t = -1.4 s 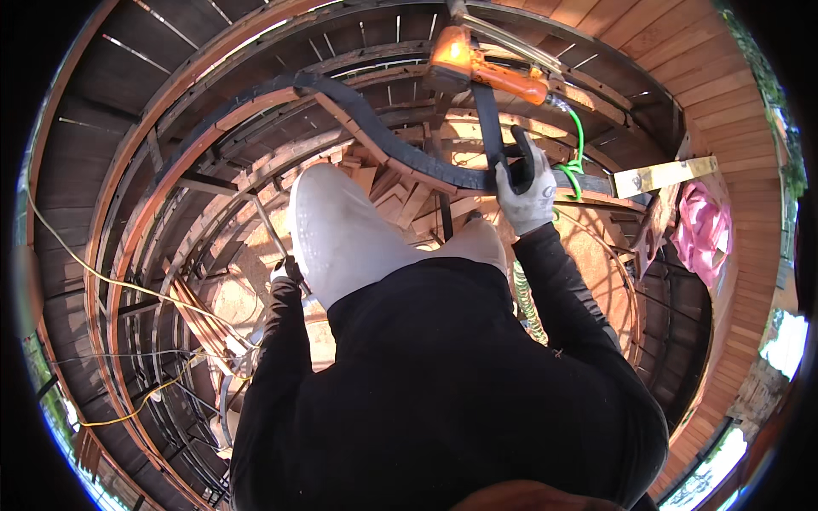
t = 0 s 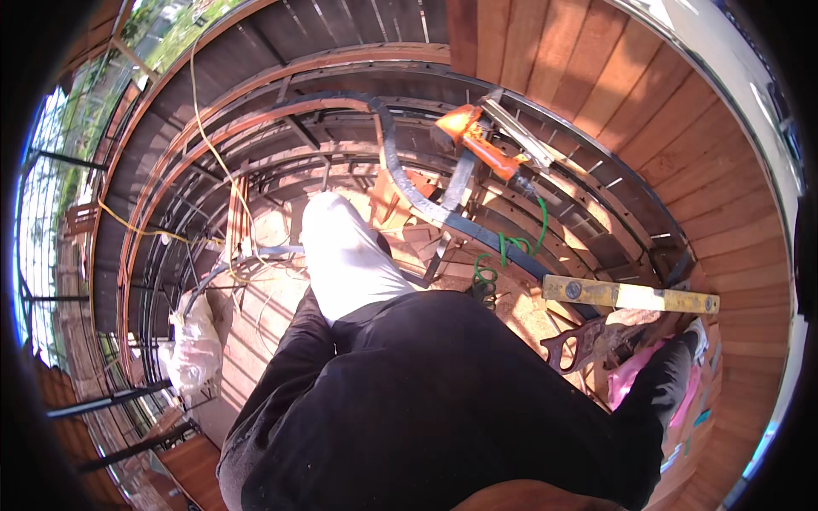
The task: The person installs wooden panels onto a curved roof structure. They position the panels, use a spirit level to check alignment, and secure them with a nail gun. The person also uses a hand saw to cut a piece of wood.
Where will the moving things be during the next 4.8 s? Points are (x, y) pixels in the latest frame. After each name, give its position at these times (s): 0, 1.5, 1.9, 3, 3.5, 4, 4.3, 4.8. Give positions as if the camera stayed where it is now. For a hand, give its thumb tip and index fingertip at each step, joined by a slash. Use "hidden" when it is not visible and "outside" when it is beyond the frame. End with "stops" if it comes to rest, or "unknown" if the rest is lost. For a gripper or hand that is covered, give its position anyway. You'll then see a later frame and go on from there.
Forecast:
reddish wooden plank: hidden (370, 156) (346, 144) (389, 80) (424, 6) (446, 9) (440, 9) (399, 26)
left hand: (349, 243)/(348, 248) (422, 199)/(433, 180) (392, 179)/(403, 166) (388, 96)/(392, 83) (445, 39)/(447, 27) (460, 44)/(463, 34) (448, 34)/(447, 21) (400, 24)/(423, 31)
right hand: (706, 299)/(717, 308) (437, 237)/(449, 173) (425, 225)/(436, 187) (431, 186)/(443, 173) stops

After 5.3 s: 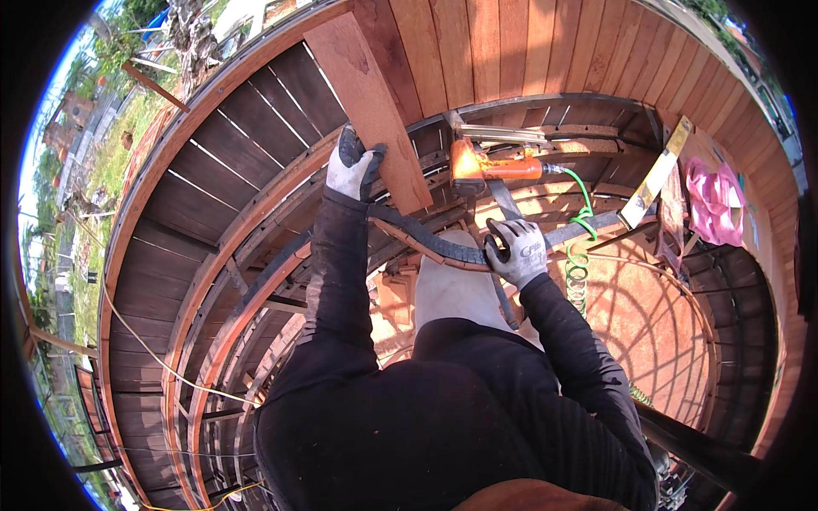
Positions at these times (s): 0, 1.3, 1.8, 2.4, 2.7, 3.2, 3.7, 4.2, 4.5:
reddish wooden plank: (369, 112) (344, 74) (354, 71) stops
yellow spirit level: (657, 174) (657, 174) (664, 167) (676, 157) (589, 62) (301, 74) (307, 53) (304, 43) (299, 37)
left hand: (379, 146)/(368, 122) (355, 119)/(334, 110) (413, 210)/(411, 198) (418, 207)/(413, 196) (454, 182)/(450, 144) (325, 120)/(319, 107) (336, 85)/(326, 75) (338, 67)/(325, 59) (338, 63)/(322, 55)
right hand: (492, 244)/(493, 224) (486, 246)/(491, 220) (620, 199)/(655, 195) (646, 211)/(673, 203) (532, 250)/(587, 209) (433, 271)/(441, 221) stops

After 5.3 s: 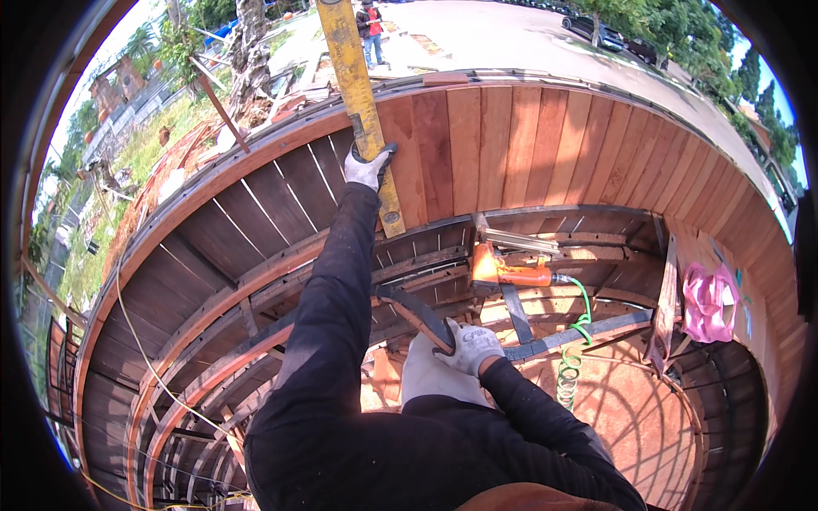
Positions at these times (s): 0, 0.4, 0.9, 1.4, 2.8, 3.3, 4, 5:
orange nail gun: (509, 271) (509, 271) (509, 271) (509, 271) (509, 271) (509, 271) (501, 268) (497, 214)
right hand: (439, 354)/(451, 321) (437, 354)/(451, 322) (437, 353)/(450, 323) (438, 353)/(452, 324) (439, 354)/(451, 323) (439, 355)/(452, 323) (494, 295)/(502, 248) (503, 233)/(505, 200)

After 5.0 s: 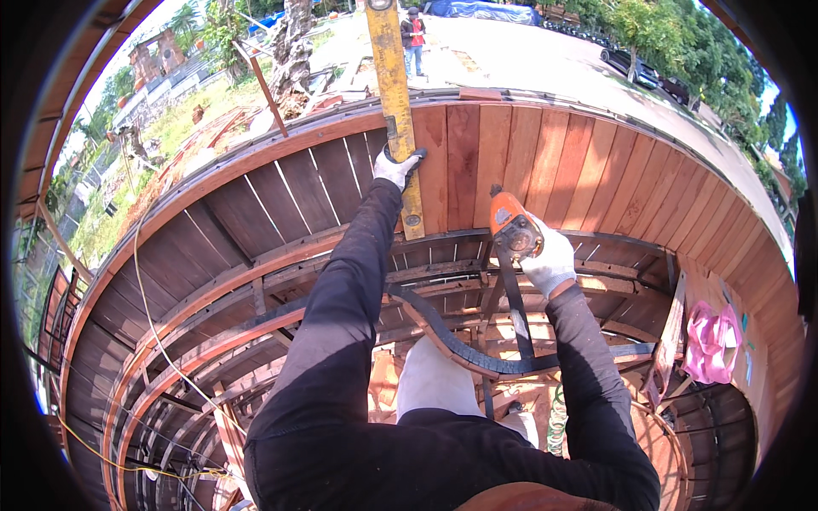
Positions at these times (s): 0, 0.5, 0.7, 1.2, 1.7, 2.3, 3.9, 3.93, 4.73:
orange nail gun: (515, 227) (481, 174) (464, 166) (450, 156) (454, 156) (447, 157) (460, 264) stops
right hand: (518, 247)/(524, 216) (484, 196)/(493, 168) (470, 187)/(478, 163) (458, 176)/(466, 156) (460, 177)/(469, 156) (450, 180)/(459, 150) (464, 274)/(464, 253) stops

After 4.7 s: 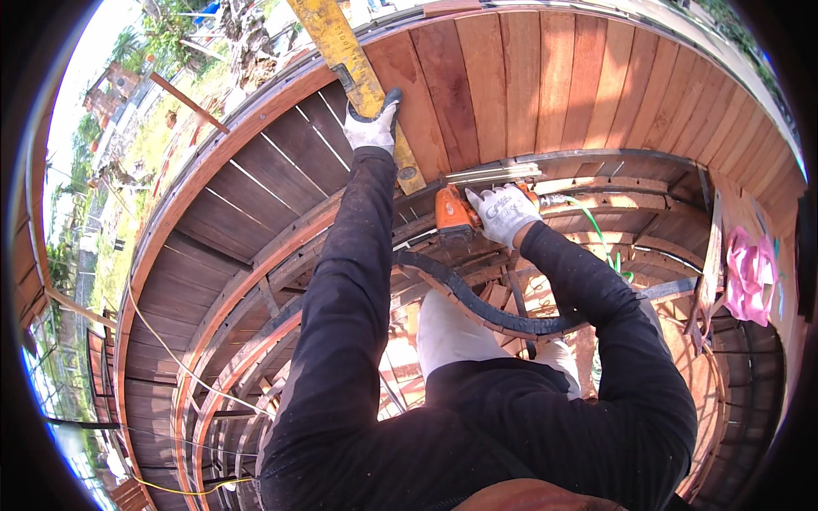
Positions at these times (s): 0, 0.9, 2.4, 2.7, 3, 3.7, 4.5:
yellow spirit level: (354, 70) (358, 70) (328, 55) (338, 56) (315, 63) (316, 351) outside
orange nail gun: (470, 208) (459, 212) (572, 298) (576, 302) (576, 302) (566, 297) (540, 296)
left hand: (396, 95)/(372, 90) (397, 98)/(375, 92) (384, 90)/(360, 93) (389, 90)/(368, 90) (365, 96)/(350, 91) (390, 366)/(359, 360) (411, 506)/(396, 495)
right hand: (482, 224)/(472, 189) (475, 221)/(466, 195) (564, 310)/(561, 272) (567, 318)/(563, 276) (562, 316)/(563, 272) (561, 315)/(553, 273) (553, 310)/(535, 261)

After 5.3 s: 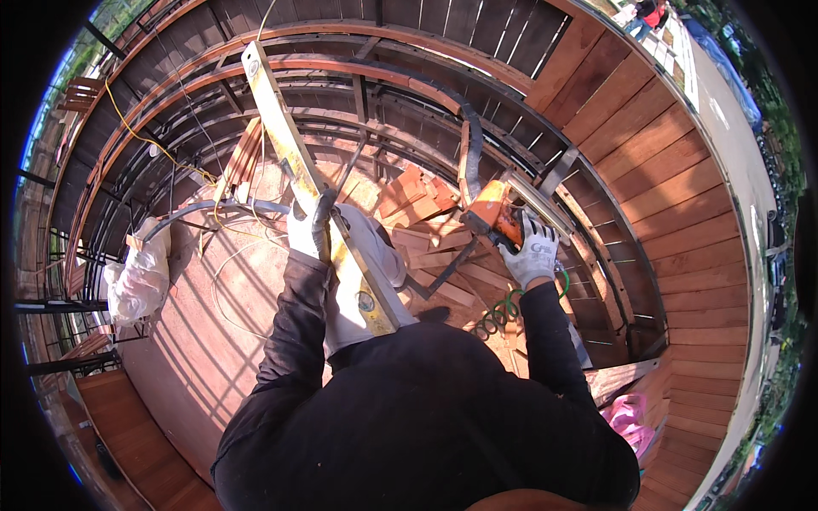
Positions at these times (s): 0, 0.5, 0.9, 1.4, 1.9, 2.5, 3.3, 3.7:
yellow spirit level: (311, 194) (317, 164) (626, 176) (643, 406) (627, 411) (634, 418) (645, 403) (652, 404)
left hand: (328, 194)/(325, 192) (358, 207)/(341, 194) (509, 264)/(521, 232) (455, 302)/(465, 296) (448, 294)/(455, 287) (455, 298)/(459, 289) (474, 312)/(472, 296) (463, 311)/(464, 295)
right hand: (502, 246)/(524, 212) (464, 279)/(491, 226) (477, 299)/(484, 273) (577, 371)/(582, 373) (594, 398)/(598, 398) (607, 405)/(608, 399) (629, 382)/(631, 388) (559, 365)/(591, 372)

